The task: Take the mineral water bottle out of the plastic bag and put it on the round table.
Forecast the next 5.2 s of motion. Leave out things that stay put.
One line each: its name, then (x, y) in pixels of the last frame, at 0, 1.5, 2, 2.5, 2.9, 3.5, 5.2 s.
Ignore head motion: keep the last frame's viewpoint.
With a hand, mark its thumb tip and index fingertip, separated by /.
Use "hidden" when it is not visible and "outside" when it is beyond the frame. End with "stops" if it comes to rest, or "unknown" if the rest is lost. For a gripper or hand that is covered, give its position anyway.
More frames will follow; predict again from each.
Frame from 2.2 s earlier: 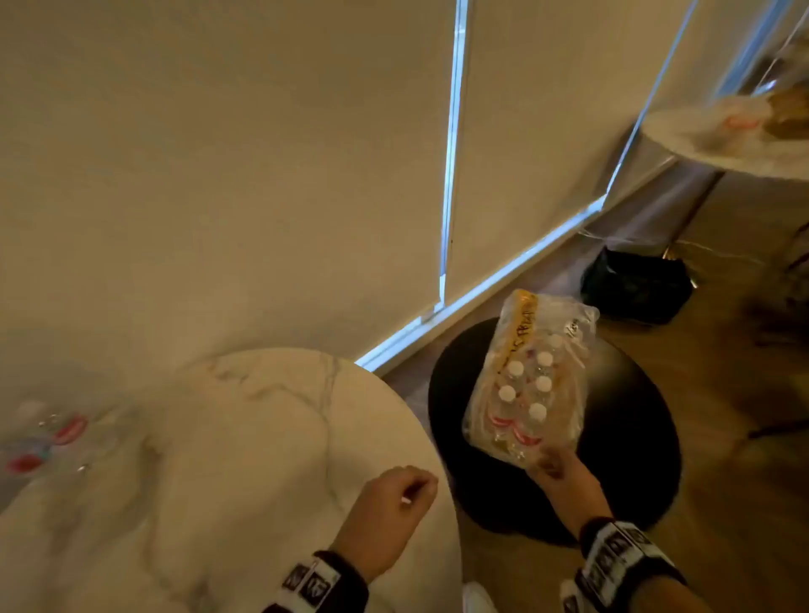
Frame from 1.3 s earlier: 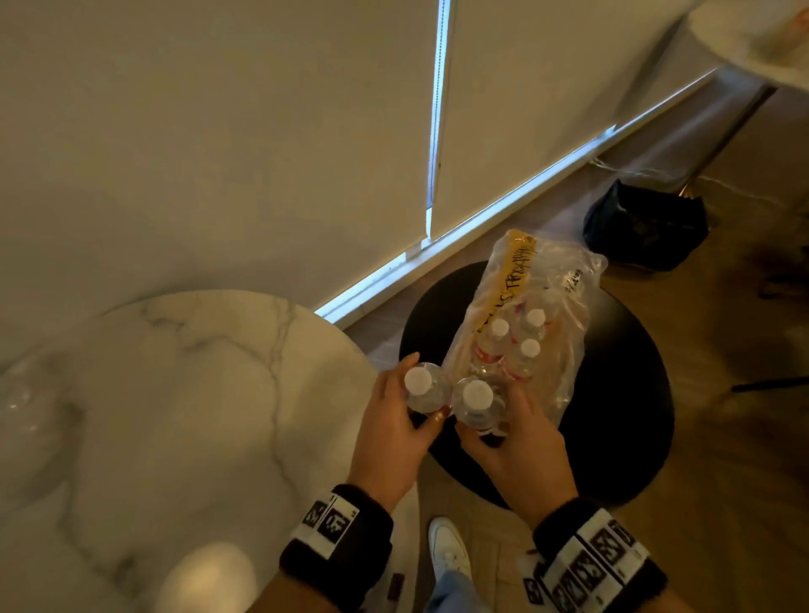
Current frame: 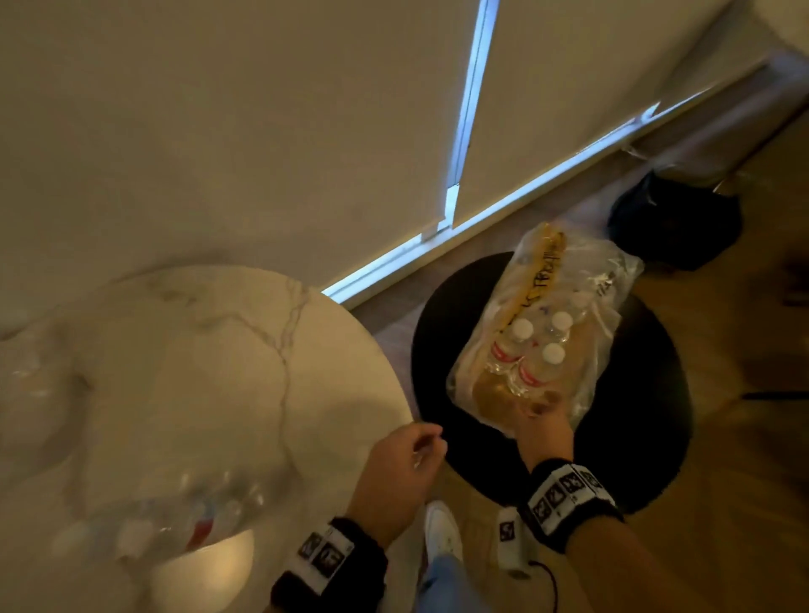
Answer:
small water bottle with red label: (512, 341) outside outside stops
small water bottle with red label: (540, 367) outside (167, 606) stops
small water bottle with red label: hidden hidden hidden hidden (539, 319) outside hidden
small water bottle with red label: (555, 329) (555, 329) (555, 329) (544, 334) (563, 376) (389, 590) hidden
small water bottle with red label: hidden hidden hidden hidden (557, 315) (557, 315) (555, 335)
left hand: (441, 444)/(442, 430) outside outside (523, 345)/(518, 345) (555, 325)/(544, 309) outside/(321, 563) (568, 295)/(546, 299)
right hand: (510, 399)/(531, 392) outside/(165, 593) (419, 492)/(429, 492) (526, 331)/(551, 327) (546, 371)/(576, 352) outside/(373, 588) (538, 339)/(552, 316)

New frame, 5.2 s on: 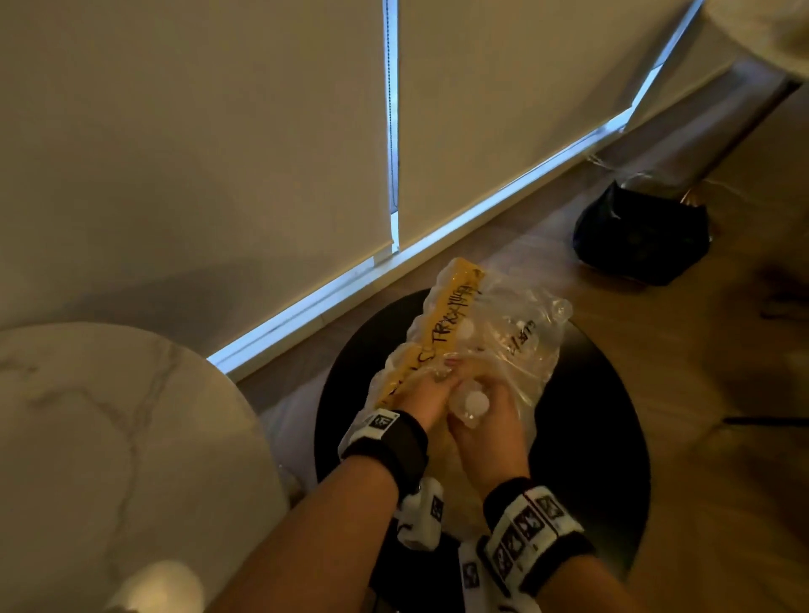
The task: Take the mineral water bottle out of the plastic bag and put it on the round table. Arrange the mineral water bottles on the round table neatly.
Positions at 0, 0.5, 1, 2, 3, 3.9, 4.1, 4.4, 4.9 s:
small water bottle with red label: (461, 341) (449, 433) outside outside stops
small water bottle with red label: (471, 402) (511, 478) outside outside stops
left hand: (480, 355)/(463, 354) (480, 438)/(457, 402) outside outside outside outside outside outside outside
right hand: (448, 409)/(467, 378) (485, 503)/(507, 450) outside outside outside outside outside outside outside

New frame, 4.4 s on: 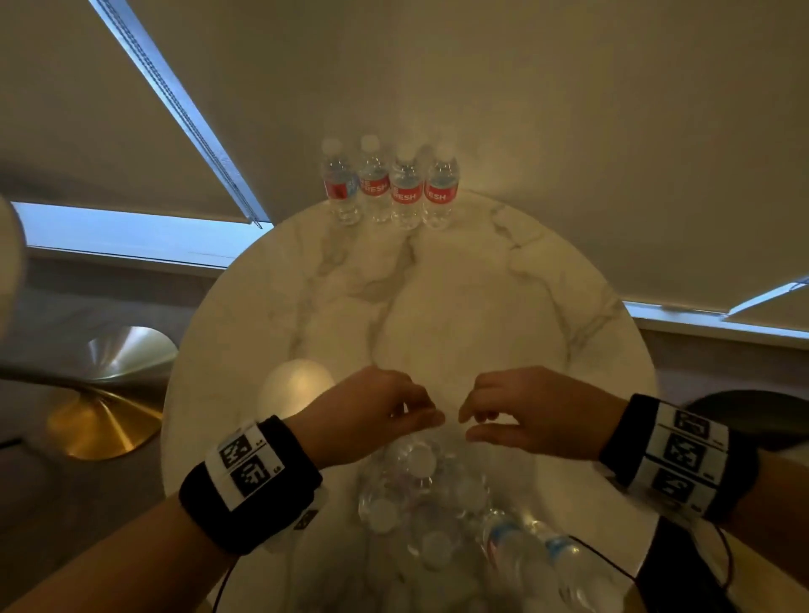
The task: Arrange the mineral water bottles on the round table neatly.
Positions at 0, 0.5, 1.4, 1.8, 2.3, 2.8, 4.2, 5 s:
small water bottle with red label: (417, 464) (413, 423) (334, 209) stops
small water bottle with red label: (465, 492) (461, 442) (373, 210) stops
small water bottle with red label: (382, 508) (382, 508) (382, 508) (382, 508) (382, 508) (392, 487) (410, 215) (423, 221)
small water bottle with red label: (434, 537) (434, 537) (434, 537) (434, 537) (434, 537) (433, 520) (441, 210) (459, 221)
left hand: (443, 417)/(435, 416) (418, 428)/(427, 397) (338, 185)/(331, 171) (344, 193)/(325, 157) (388, 435)/(388, 419) (397, 504)/(407, 469) (423, 193)/(411, 171) (536, 505)/(527, 480)
right hand: (469, 433)/(465, 422) (460, 443)/(454, 415) (363, 186)/(360, 176) (372, 202)/(376, 167) (431, 486)/(429, 461) (427, 534)/(419, 493) (446, 196)/(436, 180) (582, 553)/(563, 509)

